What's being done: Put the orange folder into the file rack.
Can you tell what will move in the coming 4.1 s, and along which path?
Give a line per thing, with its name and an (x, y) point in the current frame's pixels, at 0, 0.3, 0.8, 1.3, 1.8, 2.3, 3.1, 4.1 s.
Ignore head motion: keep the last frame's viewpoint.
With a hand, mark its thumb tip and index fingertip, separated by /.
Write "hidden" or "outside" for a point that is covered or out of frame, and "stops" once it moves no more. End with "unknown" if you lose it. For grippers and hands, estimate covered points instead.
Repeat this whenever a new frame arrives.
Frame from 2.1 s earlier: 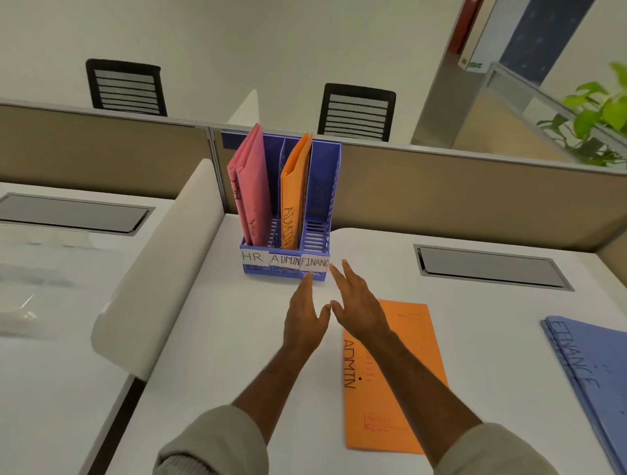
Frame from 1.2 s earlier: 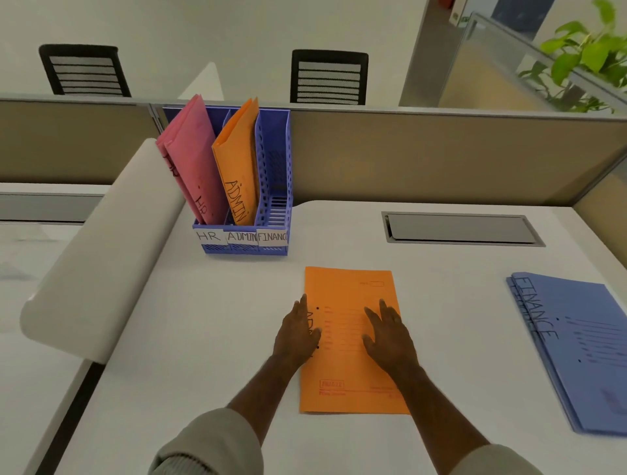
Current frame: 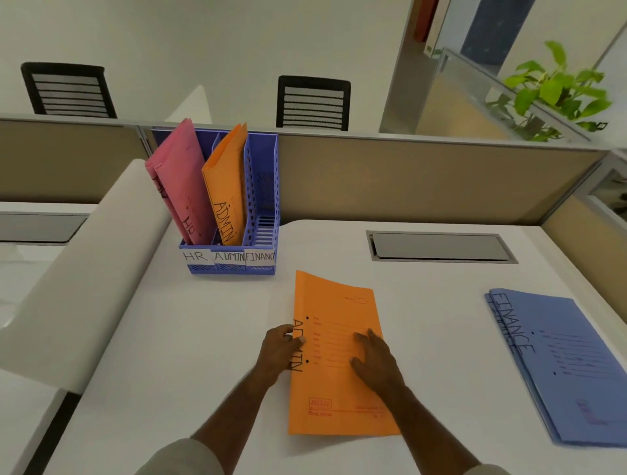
orange ADMIN folder: (339, 355) (313, 344) (260, 309) (216, 255) (143, 260) (100, 232) (131, 158) (190, 146)
left hand: (304, 338)/(304, 333) (282, 325)/(284, 318) (236, 299)/(238, 287) (213, 262)/(204, 253) (146, 281)/(144, 265) (115, 270)/(102, 254) (137, 202)/(133, 194) (196, 174)/(187, 159)
right hand: (352, 357)/(359, 333) (332, 333)/(334, 321) (249, 250)/(280, 228) (182, 175)/(225, 140) (101, 180)/(137, 146) (61, 168)/(89, 121) (101, 107)/(118, 59) (151, 116)/(164, 78)

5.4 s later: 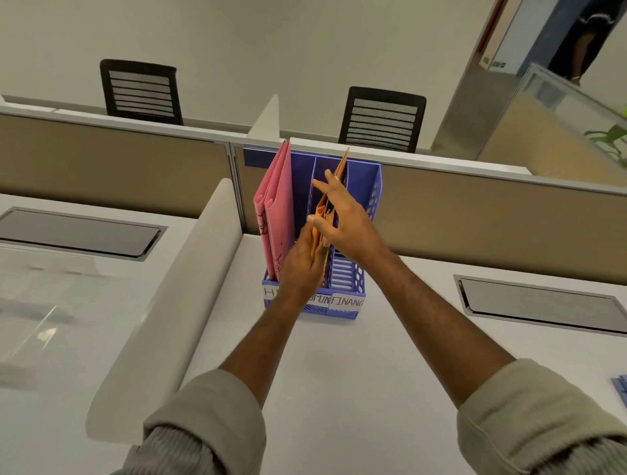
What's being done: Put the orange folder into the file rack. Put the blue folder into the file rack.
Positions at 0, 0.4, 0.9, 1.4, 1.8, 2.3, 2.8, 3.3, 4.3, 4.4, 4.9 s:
orange ADMIN folder: (320, 220) (308, 205) (305, 222) stops
blue FINANCE folder: (621, 387) (621, 387) (621, 387) (621, 387) (621, 387) (621, 387) (621, 387) (621, 387) (621, 387) (621, 387) outside
left hand: (326, 234)/(318, 211) (322, 255)/(298, 230) (322, 276)/(295, 246) (322, 302)/(299, 266) (335, 317)/(313, 278) (390, 346)/(370, 303) (466, 386)/(445, 341) (535, 397)/(512, 351) outside outside outside
right hand: (308, 216)/(316, 180) (306, 234)/(324, 181) (306, 274)/(318, 219) (327, 301)/(346, 259) (350, 323)/(370, 285) (414, 351)/(434, 317) (499, 394)/(512, 359) (578, 416)/(595, 384) outside outside outside

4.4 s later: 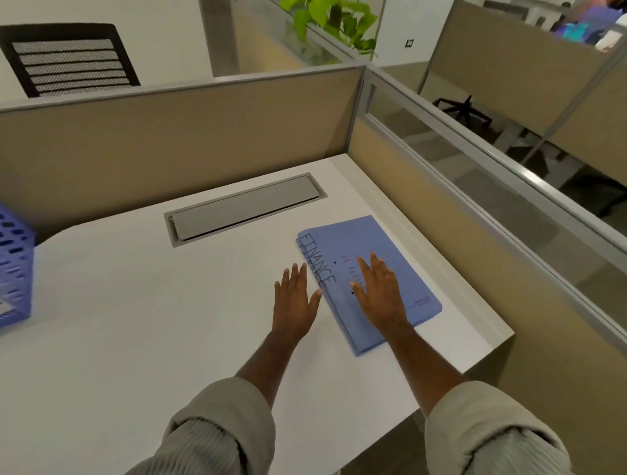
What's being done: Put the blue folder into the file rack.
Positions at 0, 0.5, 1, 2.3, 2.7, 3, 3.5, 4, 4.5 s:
blue FINANCE folder: (366, 281) (364, 281) (361, 283) (326, 277) (271, 289) (217, 307) (118, 351) (54, 370) outside
left hand: (317, 288)/(300, 265) (338, 286)/(322, 263) (328, 269)/(310, 263) (290, 271)/(276, 261) (224, 294)/(209, 283) (154, 320)/(139, 310) (10, 381)/outside outside outside
right hand: (354, 281)/(362, 257) (383, 271)/(390, 253) (385, 266)/(394, 252) (374, 250)/(374, 247) (314, 256)/(312, 253) (260, 266)/(255, 262) (157, 301)/(155, 293) (86, 315)/(87, 305) outside/(19, 297)

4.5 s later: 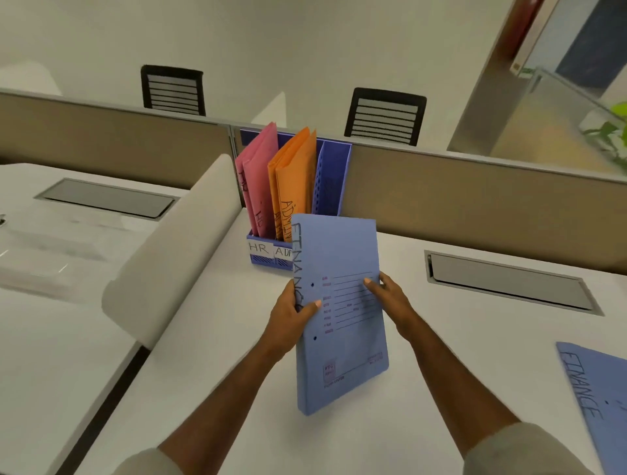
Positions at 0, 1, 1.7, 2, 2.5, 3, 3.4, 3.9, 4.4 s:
blue FINANCE folder: (339, 309) (321, 183) (321, 155) (324, 157) (313, 157) (330, 157) (334, 166) (332, 181) (325, 195)
left hand: (318, 301)/(310, 284) (314, 193)/(293, 168) (318, 172)/(297, 147) (326, 166)/(304, 144) (319, 172)/(296, 151) (339, 169)/(314, 141) (338, 173)/(320, 147) (333, 190)/(319, 166) (327, 202)/(312, 177)
right hand: (363, 278)/(368, 272) (280, 92)/(285, 75) (307, 87)/(309, 73) (315, 87)/(315, 74) (302, 90)/(300, 77) (324, 99)/(322, 87) (330, 111)/(329, 102) (327, 140)/(326, 131) (315, 180)/(311, 168)

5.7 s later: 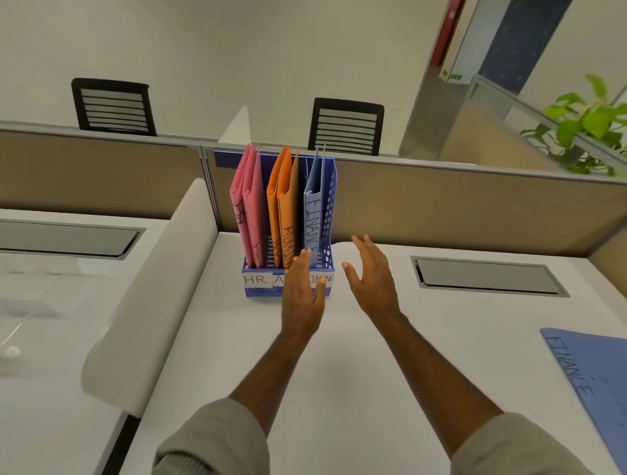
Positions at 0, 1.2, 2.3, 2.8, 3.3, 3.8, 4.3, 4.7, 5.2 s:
blue FINANCE folder: (595, 382) (595, 382) (595, 382) outside (614, 426) (598, 424) (525, 373) (454, 339) (389, 301)
left hand: (320, 276)/(306, 251) (457, 334)/(446, 303) (604, 390)/(583, 359) (589, 372)/(567, 357) (594, 380)/(558, 364) (587, 385)/(563, 367) (517, 349)/(496, 331) (453, 323)/(433, 308) (393, 301)/(372, 276)
right hand: (345, 262)/(357, 238) (495, 345)/(512, 325) outside outside outside outside (569, 367)/(563, 362) (494, 332)/(491, 325) (413, 238)/(409, 233)

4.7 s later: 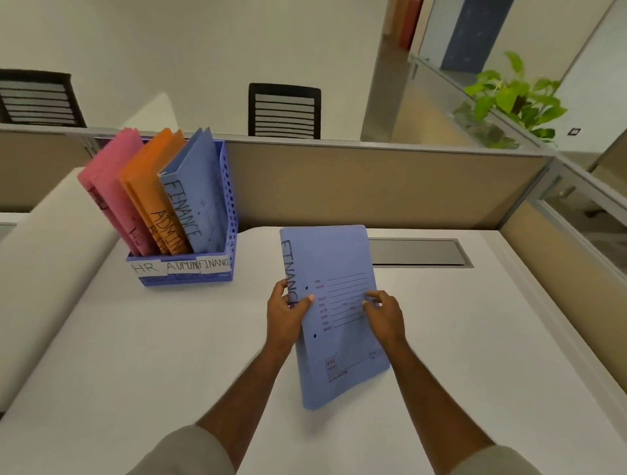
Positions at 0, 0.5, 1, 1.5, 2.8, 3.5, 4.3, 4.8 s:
blue FINANCE folder: (333, 311) (233, 279) (201, 263) (188, 209) (203, 156) (202, 154) (215, 158) (214, 186)
left hand: (313, 295)/(298, 283) (233, 277)/(215, 253) (200, 303)/(165, 260) (199, 255)/(156, 209) (205, 194)/(185, 164) (199, 188)/(180, 160) (195, 184)/(179, 155) (207, 189)/(178, 156)
right hand: (366, 303)/(367, 296) (244, 211)/(250, 208) (232, 180)/(235, 180) (205, 121)/(214, 116) (203, 83)/(204, 77) (199, 81)/(205, 76) (202, 81)/(206, 75) (201, 119)/(203, 112)

